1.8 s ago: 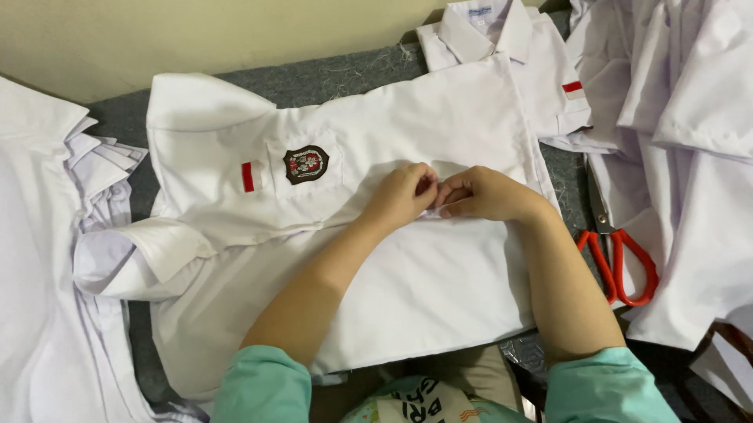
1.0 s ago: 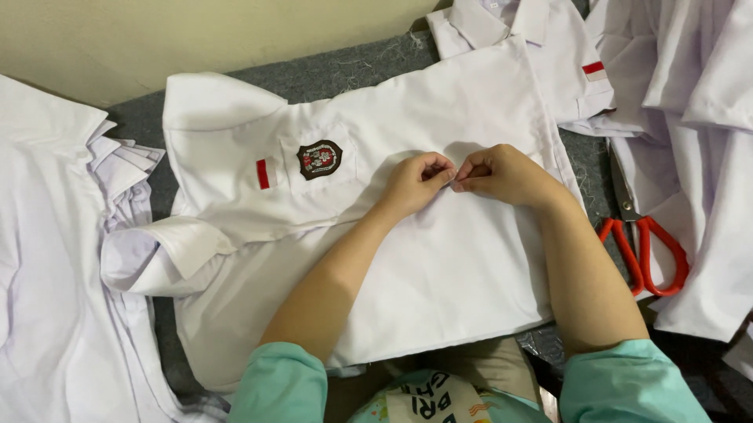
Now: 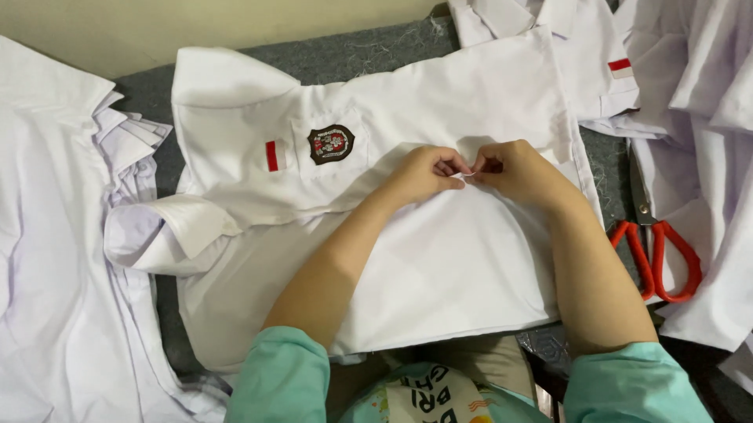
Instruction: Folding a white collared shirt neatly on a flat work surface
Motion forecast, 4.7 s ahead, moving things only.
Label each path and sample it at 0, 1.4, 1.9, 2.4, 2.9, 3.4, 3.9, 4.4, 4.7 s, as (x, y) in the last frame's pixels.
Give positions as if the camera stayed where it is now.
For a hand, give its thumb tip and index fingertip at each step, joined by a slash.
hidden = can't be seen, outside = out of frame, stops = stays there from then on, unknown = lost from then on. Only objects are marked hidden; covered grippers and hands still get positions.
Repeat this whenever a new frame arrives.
white collared shirt with crest pocket: (365, 206) (365, 204) (370, 200) (366, 199) (372, 203) (372, 196) (371, 197) (367, 210) (350, 228)
left hand: (465, 187)/(467, 171) (471, 184)/(481, 170) (516, 173)/(524, 157) (555, 153)/(552, 147) (417, 218)/(399, 171) (253, 213)/(215, 192) (234, 229)/(229, 203) (175, 274)/(155, 253) (177, 275)/(177, 262)
right hand: (476, 181)/(477, 175) (526, 181)/(534, 157) (577, 176)/(586, 165) (573, 178)/(582, 176) (568, 174)/(579, 168) (570, 154)/(580, 154) (570, 150)/(582, 147) (328, 235)/(319, 218) (201, 274)/(155, 254)

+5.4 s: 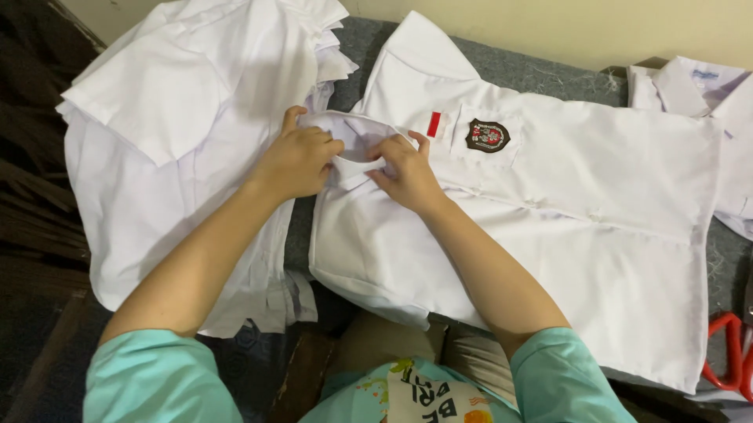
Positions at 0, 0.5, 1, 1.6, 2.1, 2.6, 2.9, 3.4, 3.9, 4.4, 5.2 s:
left hand: (327, 168)/(336, 156) (320, 153)/(319, 150) (326, 157)/(336, 151) (317, 156)/(334, 151) (339, 148)/(343, 132) (368, 177)/(381, 152) (374, 190)/(387, 182) (374, 172)/(371, 185) (356, 162)/(356, 135) (351, 133)/(366, 127) (353, 132)/(348, 143)
right hand: (370, 176)/(369, 158) (391, 159)/(398, 164) (375, 172)/(374, 161) (383, 171)/(390, 164) (402, 140)/(400, 115) (418, 134)/(402, 146) (416, 141)/(418, 157) (430, 144)/(424, 127) (421, 147)/(407, 137) (402, 152)/(399, 145) (407, 131)/(405, 149)

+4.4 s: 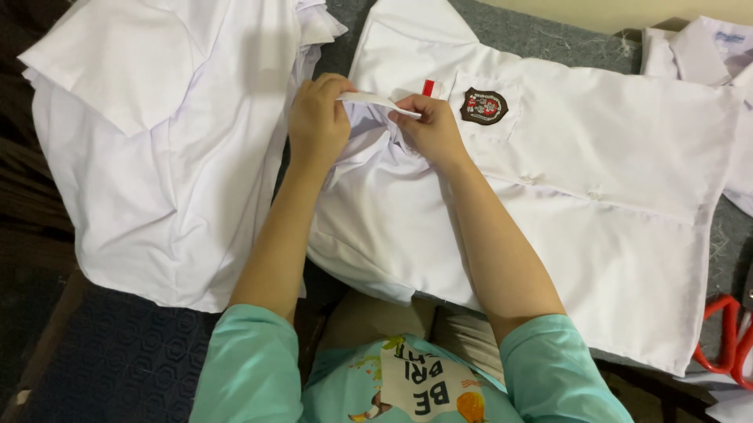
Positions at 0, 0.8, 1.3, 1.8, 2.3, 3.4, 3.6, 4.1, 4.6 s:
left hand: (336, 101)/(351, 95) (341, 102)/(337, 114) (332, 111)/(333, 122) (337, 139)/(339, 142) (321, 103)/(327, 93) (299, 90)/(302, 81) (292, 74)/(314, 81) (313, 106)/(312, 91) (321, 106)/(330, 92)
right hand: (392, 123)/(388, 116) (398, 100)/(396, 120) (416, 88)/(406, 106) (435, 77)/(428, 91) (443, 83)/(441, 79) (381, 127)/(396, 130) (384, 118)/(397, 121) (348, 154)/(355, 151) (366, 142)/(385, 121)

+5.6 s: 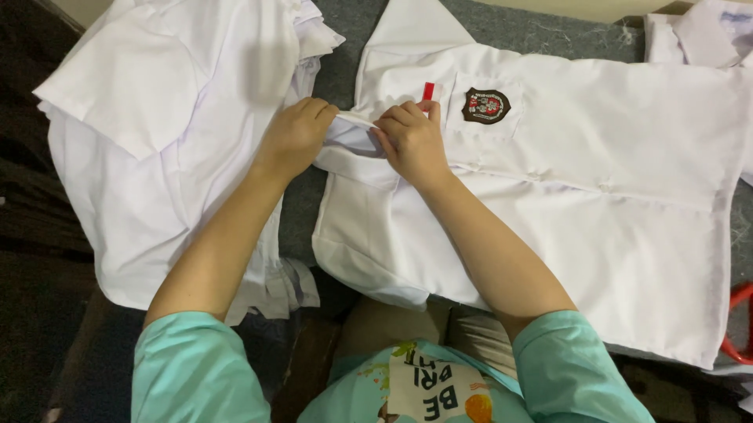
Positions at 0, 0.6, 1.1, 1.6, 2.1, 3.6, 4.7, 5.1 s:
left hand: (325, 117)/(330, 117) (332, 126)/(332, 110) (320, 109)/(316, 97) (318, 126)/(304, 125) (306, 109)/(303, 110) (299, 123)/(308, 108) (316, 154)/(276, 126) (315, 135)/(298, 121)
right hand: (373, 128)/(376, 128) (361, 131)/(366, 117) (366, 116)/(373, 108) (338, 162)/(340, 146) (327, 177)/(329, 172) (339, 165)/(339, 123) (364, 140)/(352, 117) (347, 153)/(343, 117)

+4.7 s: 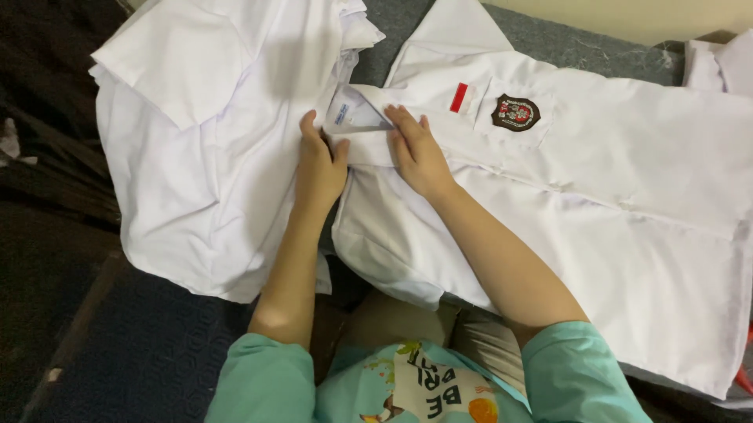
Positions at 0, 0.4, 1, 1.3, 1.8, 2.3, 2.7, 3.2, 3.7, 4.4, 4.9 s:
left hand: (346, 144)/(310, 112) (347, 125)/(331, 110) (335, 138)/(330, 132) (329, 124)/(326, 105) (363, 88)/(358, 104) (372, 102)/(370, 95) (375, 117)/(370, 114) (387, 139)/(384, 138) (388, 125)/(379, 127) (383, 150)/(374, 148) (362, 168)/(347, 125)
right hand: (394, 135)/(385, 111) (378, 145)/(377, 110) (375, 152)/(373, 115) (375, 146)/(391, 103) (374, 154)/(380, 115) (381, 147)/(381, 113) (382, 148)/(384, 127) (398, 141)/(394, 130) (400, 139)/(401, 128) (394, 144)/(393, 143) (377, 157)/(378, 126)

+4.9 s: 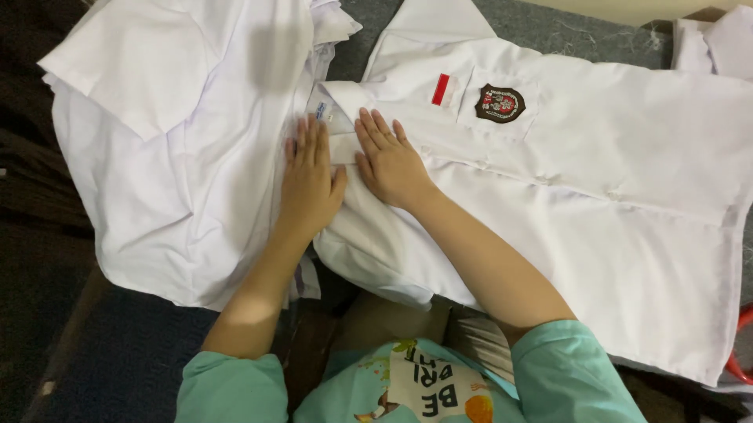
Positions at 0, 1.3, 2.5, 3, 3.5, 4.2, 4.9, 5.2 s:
white collared shirt with crest pocket: (519, 176) (517, 178) (516, 178) (517, 177) (514, 181) (508, 185) (500, 182) (506, 173)
left hand: (342, 170)/(323, 125) (312, 134)/(294, 120) (293, 134)/(290, 122) (341, 112)/(333, 91) (351, 128)/(329, 94) (377, 96)/(359, 75) (371, 90)/(346, 90) (360, 82)/(347, 92)
right hand: (358, 157)/(357, 124) (358, 161)/(359, 125) (355, 161)/(358, 125) (356, 159)/(358, 121) (353, 162)/(368, 118) (437, 25)/(441, 22) outside outside

